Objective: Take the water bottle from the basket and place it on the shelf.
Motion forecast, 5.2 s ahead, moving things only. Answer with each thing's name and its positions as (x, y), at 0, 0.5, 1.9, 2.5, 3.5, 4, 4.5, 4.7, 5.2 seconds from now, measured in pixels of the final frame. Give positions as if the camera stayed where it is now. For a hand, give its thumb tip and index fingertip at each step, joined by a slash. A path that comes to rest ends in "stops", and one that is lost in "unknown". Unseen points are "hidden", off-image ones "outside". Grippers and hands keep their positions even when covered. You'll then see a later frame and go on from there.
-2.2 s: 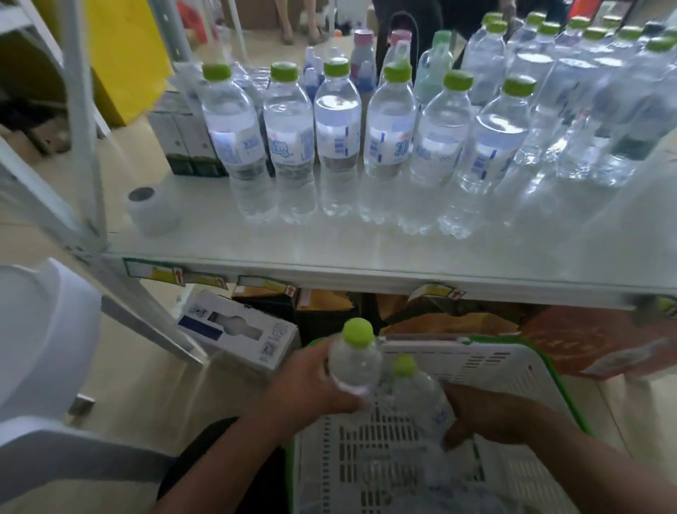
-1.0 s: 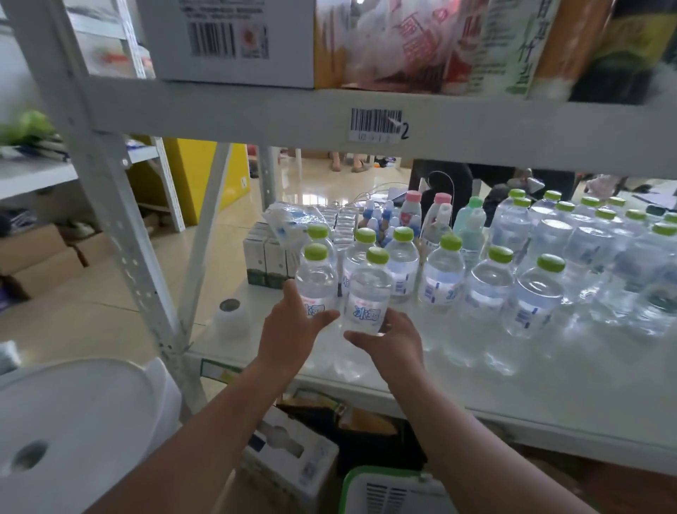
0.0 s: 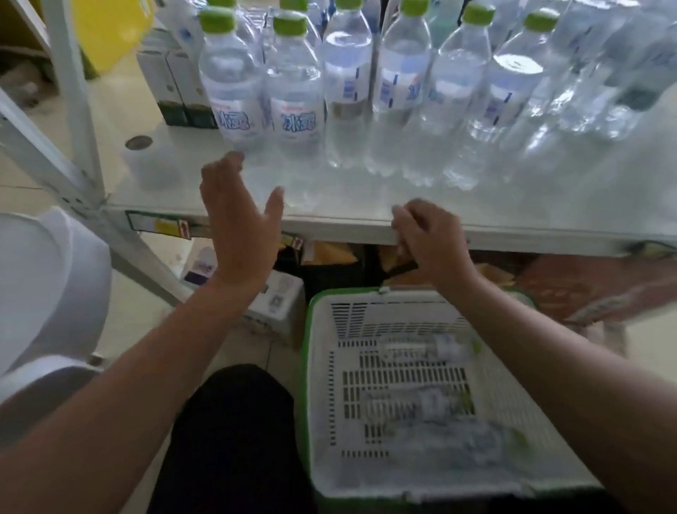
clear water bottle with green cap: (415, 403) (415, 403) (426, 400) (410, 393) (388, 342) (345, 258) (332, 130) (353, 123) (351, 140)
clear water bottle with green cap: (425, 349) (424, 349) (438, 365) (425, 370) (406, 360) (393, 353) (419, 182) (424, 144) (403, 131)
left hand: (277, 185)/(242, 160) (396, 412)/(403, 384) (406, 395)/(408, 372) (376, 401)/(375, 379) (397, 361)/(391, 313) (367, 299)/(353, 238) (378, 164)/(329, 120) (393, 154)/(339, 111) (383, 165)/(334, 131)
right hand: (395, 209)/(396, 229) (449, 393)/(443, 369) (425, 377)/(417, 348) (410, 365)/(410, 350) unknown

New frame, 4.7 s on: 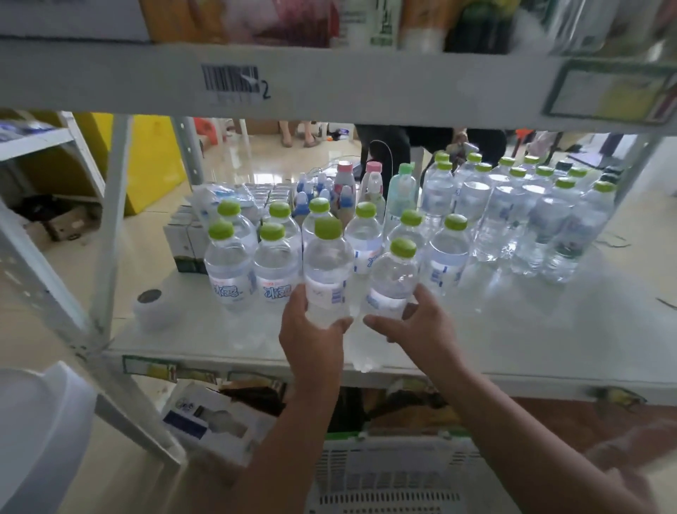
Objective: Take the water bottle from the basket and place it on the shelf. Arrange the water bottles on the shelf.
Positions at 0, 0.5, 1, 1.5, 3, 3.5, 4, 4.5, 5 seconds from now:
clear water bottle with green cap: (328, 284) (328, 293) (315, 289) stops
clear water bottle with green cap: (386, 302) (372, 287) (361, 289) stops
clear water bottle with green cap: hidden hidden hidden hidden outside outside outside outside (372, 512)
left hand: (355, 318)/(311, 285) (351, 322)/(309, 297) (355, 332)/(312, 318) (347, 330)/(303, 309) outside outside outside outside outside/(367, 495)
right hand: (363, 320)/(389, 297) (357, 302)/(383, 279) (360, 318)/(387, 312) (357, 320)/(384, 319) outside outside unknown

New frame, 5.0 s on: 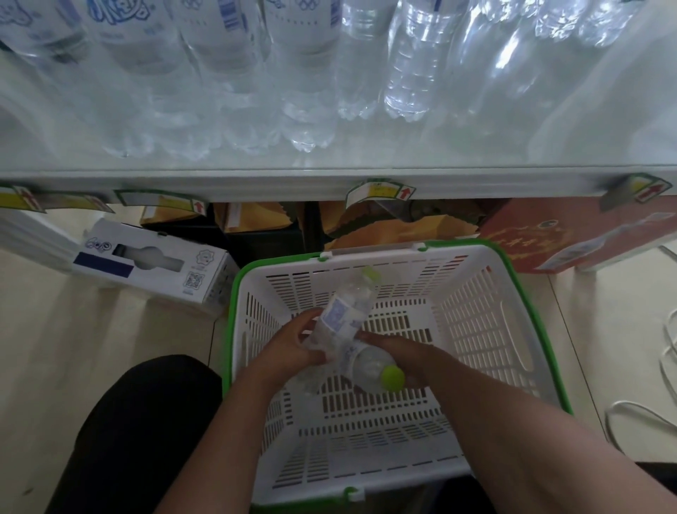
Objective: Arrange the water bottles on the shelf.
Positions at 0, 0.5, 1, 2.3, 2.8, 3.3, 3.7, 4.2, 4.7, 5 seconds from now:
clear water bottle with green cap: (336, 323) (329, 321) (325, 302) (390, 11) (393, 1) (389, 5) stops
clear water bottle with green cap: (362, 366) (356, 357) (343, 356) outside outside outside (466, 2) stops
left hand: (337, 357)/(331, 310) (332, 354)/(324, 310) (333, 336)/(317, 295) (416, 92)/(352, 14) (408, 97)/(342, 29) (409, 105)/(348, 54) (403, 105)/(342, 54) (403, 103)/(349, 73) (403, 105)/(352, 70) (402, 111)/(355, 77)
right hand: (358, 336)/(344, 343) (357, 378)/(346, 339) (344, 385)/(333, 360) (467, 26)/(526, 40) (431, 40)/(459, 52) (421, 42)/(450, 46) (423, 74)/(457, 46) (424, 76)/(462, 49) (433, 78)/(464, 44) (435, 76)/(463, 45)

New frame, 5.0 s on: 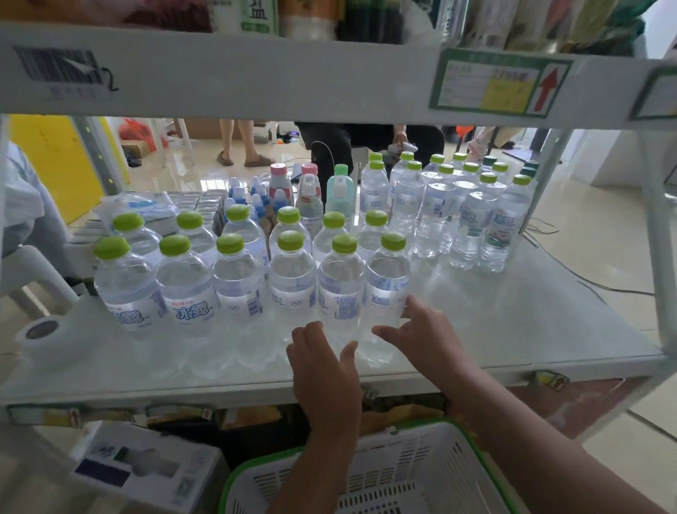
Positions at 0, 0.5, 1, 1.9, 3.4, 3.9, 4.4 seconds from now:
clear water bottle with green cap: (134, 305) (134, 305) (134, 305) (134, 305) (134, 305) (130, 288) (139, 306)
clear water bottle with green cap: (385, 295) (385, 294) (384, 295) (378, 296) (333, 299) stops
left hand: (357, 345)/(325, 330) (354, 346)/(322, 327) (286, 296)/(257, 267) (355, 281)/(339, 225) (183, 276)/(111, 220) (185, 300)/(103, 228) (180, 342)/(137, 321)
right hand: (374, 327)/(390, 304) (373, 327)/(390, 301) (377, 273)/(406, 225) (357, 297)/(387, 270) (223, 298)/(220, 220) (224, 314)/(214, 239) (154, 344)/(144, 267)

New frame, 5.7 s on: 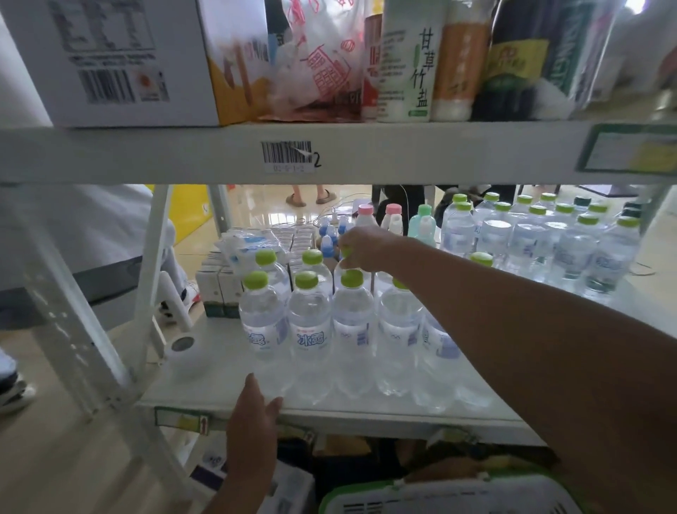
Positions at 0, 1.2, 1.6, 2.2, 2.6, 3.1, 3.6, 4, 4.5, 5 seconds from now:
clear water bottle with green cap: (439, 344) (439, 344) (439, 344) (456, 338) (451, 337) (432, 363) stops
clear water bottle with green cap: (476, 355) (476, 355) (476, 355) (476, 355) (476, 355) (485, 343) (492, 342) (493, 342) (488, 336) (488, 336)
left hand: (280, 402)/(254, 382) (275, 410)/(254, 396) (279, 403)/(257, 391) (280, 404)/(257, 391) (279, 403)/(257, 393) (279, 403)/(257, 394) (279, 401)/(259, 393) (280, 402)/(261, 395) (279, 403)/(259, 392) (279, 404)/(258, 390)
right hand: (339, 264)/(348, 253) (400, 289)/(389, 262) (394, 282)/(401, 241) (446, 290)/(445, 267) (446, 287)/(446, 264) (475, 292)/(481, 259) (479, 318)/(493, 274) (477, 323)/(489, 269) (434, 306)/(442, 266) (390, 296)/(397, 263)

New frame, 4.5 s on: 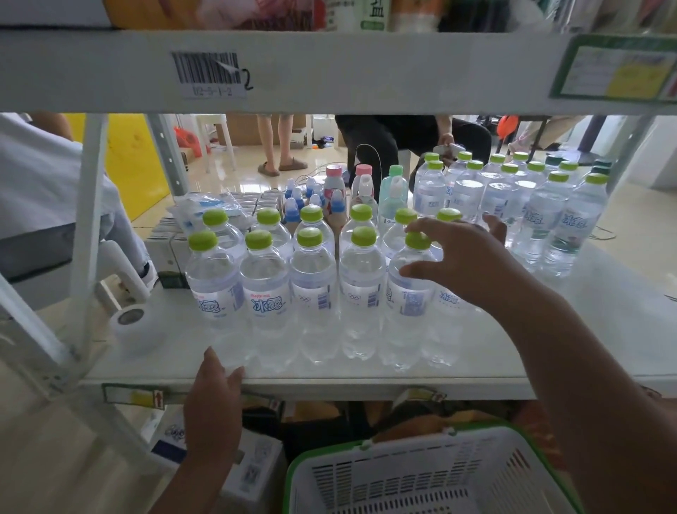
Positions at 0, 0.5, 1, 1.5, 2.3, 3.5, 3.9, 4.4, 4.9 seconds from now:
clear water bottle with green cap: (362, 291) (362, 291) (359, 293) (358, 293) (348, 305) (357, 294) stops
right hand: (398, 264)/(408, 222) (352, 254)/(359, 219) (353, 241)/(367, 226) (356, 240)/(369, 226) (319, 241)/(324, 209) (345, 231)/(360, 217) (349, 233)/(359, 227) (328, 224)/(341, 188) (309, 259)/(312, 225)

